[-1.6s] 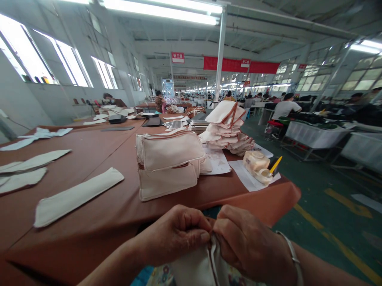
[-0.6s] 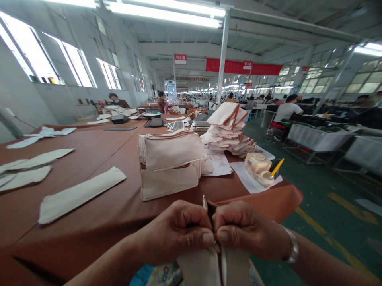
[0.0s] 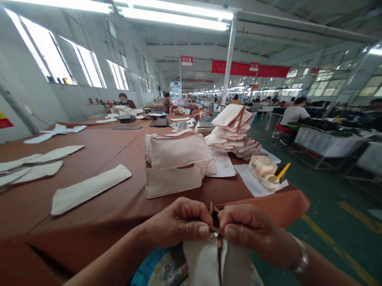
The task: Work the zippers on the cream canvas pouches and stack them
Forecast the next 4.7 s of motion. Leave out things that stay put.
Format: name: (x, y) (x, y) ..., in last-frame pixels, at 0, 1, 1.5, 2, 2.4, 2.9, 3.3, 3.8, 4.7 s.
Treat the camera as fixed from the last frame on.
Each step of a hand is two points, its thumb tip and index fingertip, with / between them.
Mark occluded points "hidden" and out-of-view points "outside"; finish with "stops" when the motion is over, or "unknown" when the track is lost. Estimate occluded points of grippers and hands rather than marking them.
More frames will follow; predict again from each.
cream canvas pouch with brown zipper: (216, 259) (216, 243) (203, 241) (192, 250) (209, 249) (212, 247) (204, 248) (195, 248) (196, 249)
left hand: (211, 235)/(209, 239) (194, 227)/(187, 235) (181, 227)/(166, 225) (192, 234)/(192, 228) (206, 230)/(207, 226) (209, 224)/(209, 227) (210, 225)/(210, 228) (208, 226)/(210, 228) (205, 227)/(203, 231)
right hand: (228, 234)/(232, 246) (235, 209)/(239, 220) (226, 214)/(230, 218) (206, 233)/(218, 227) (209, 224)/(217, 225) (214, 218)/(215, 225) (216, 217)/(214, 222) (219, 225)/(214, 219) (213, 220)/(207, 220)

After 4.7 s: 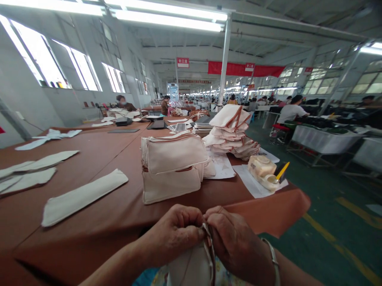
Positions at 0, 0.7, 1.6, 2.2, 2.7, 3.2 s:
cream canvas pouch with brown zipper: (194, 264) (211, 265) (207, 271) (216, 279) (222, 281) outside
left hand: (204, 238)/(202, 242) (206, 236)/(204, 245) (208, 222)/(207, 248) (218, 250)/(213, 263) (216, 248)/(213, 257) (229, 263)/(225, 285)
right hand: (212, 230)/(206, 230) (209, 232)/(215, 231) (218, 236)/(212, 243) (228, 249)/(222, 246) (231, 253)/(236, 259) (246, 279)/(249, 285)

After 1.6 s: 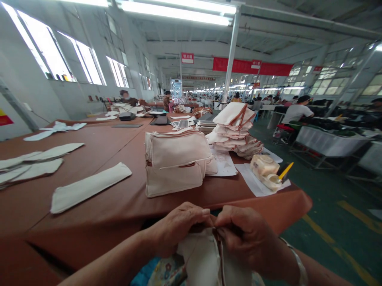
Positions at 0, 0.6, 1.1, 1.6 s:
cream canvas pouch with brown zipper: (212, 261) (221, 268) (227, 270) outside
left hand: (213, 215)/(211, 240) (224, 241)/(218, 254) (221, 239)/(217, 248) (235, 253)/(230, 275)
right hand: (222, 229)/(216, 236) (233, 241)/(227, 239) (236, 244)/(240, 250) (252, 269)/(253, 275)

